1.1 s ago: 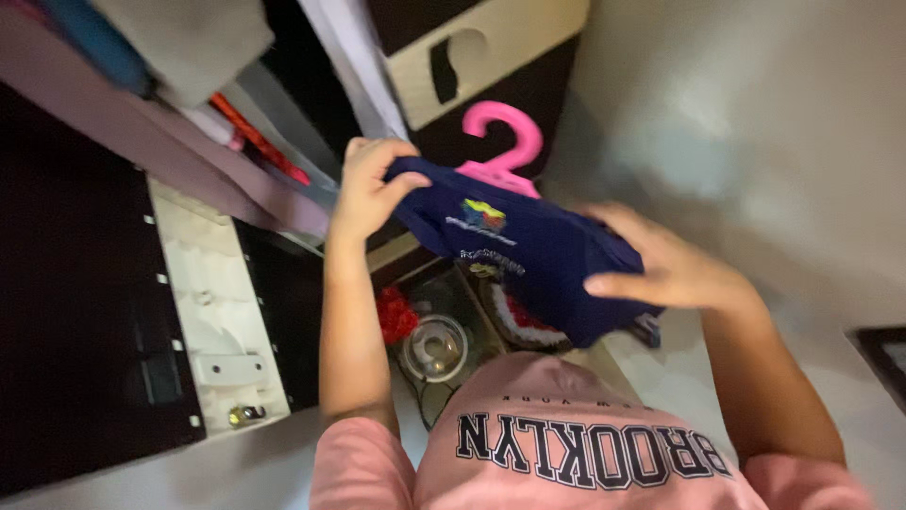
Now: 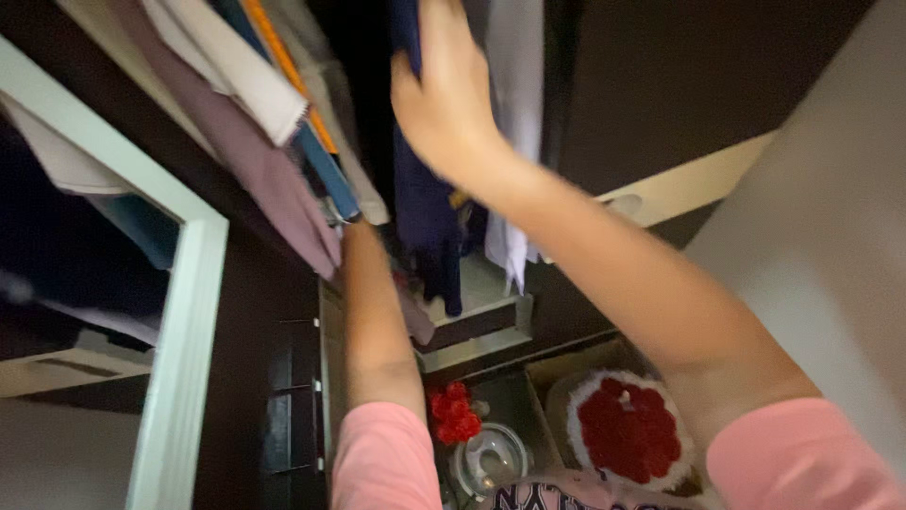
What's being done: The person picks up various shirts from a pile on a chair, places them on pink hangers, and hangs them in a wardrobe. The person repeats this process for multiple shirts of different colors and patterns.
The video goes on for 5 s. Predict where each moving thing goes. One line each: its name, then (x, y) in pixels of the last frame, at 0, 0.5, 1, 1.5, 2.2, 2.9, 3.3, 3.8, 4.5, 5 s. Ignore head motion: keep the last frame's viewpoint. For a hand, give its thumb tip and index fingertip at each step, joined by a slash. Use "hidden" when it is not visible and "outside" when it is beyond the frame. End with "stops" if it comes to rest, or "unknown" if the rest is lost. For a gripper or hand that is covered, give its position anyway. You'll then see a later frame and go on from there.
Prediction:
navy printed T-shirt: (428, 191) (412, 34) (411, 52) (410, 70) hidden hidden hidden hidden hidden hidden
left hand: (347, 137)/(355, 132) (364, 146)/(366, 140) (435, 164)/(431, 159) (448, 198)/(418, 185) outside/(669, 489) outside outside outside outside outside
right hand: (409, 56)/(425, 8) outside unknown

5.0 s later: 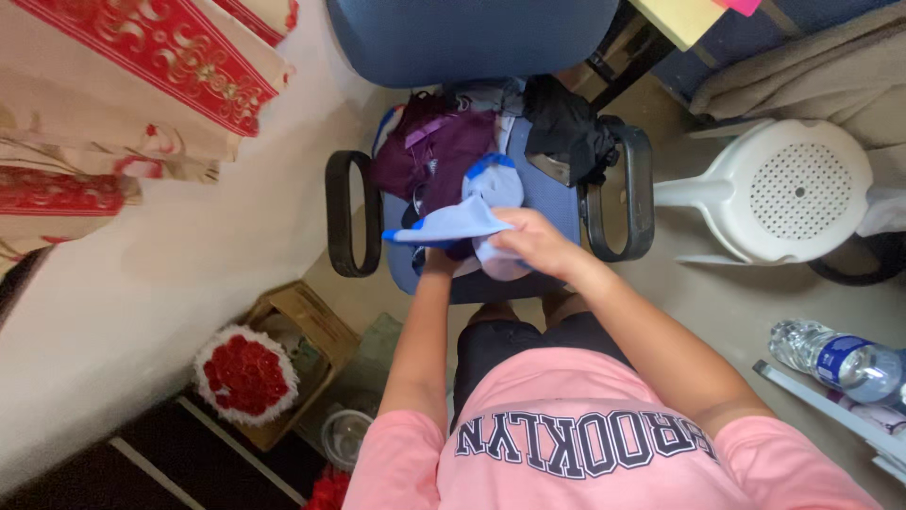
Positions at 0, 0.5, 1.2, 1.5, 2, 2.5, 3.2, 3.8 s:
light blue shirt with blue trim: (474, 220) (552, 241) (596, 107) (540, 115) (541, 131) (499, 163) (499, 264) outside
pink plastic hanger: hidden hidden hidden hidden outside (531, 168) (503, 197) outside
left hand: (481, 220)/(471, 195) (487, 260)/(485, 252) (370, 170)/(372, 124) (485, 117)/(467, 111) (474, 164)/(462, 142) (394, 178)/(384, 180) (495, 237)/(485, 221) outside
right hand: (497, 243)/(480, 235) (706, 189)/(652, 154) (857, 57)/outside (629, 51)/(628, 50) outside (636, 136)/(627, 130) (549, 204)/(520, 212) (458, 404)/(442, 427)

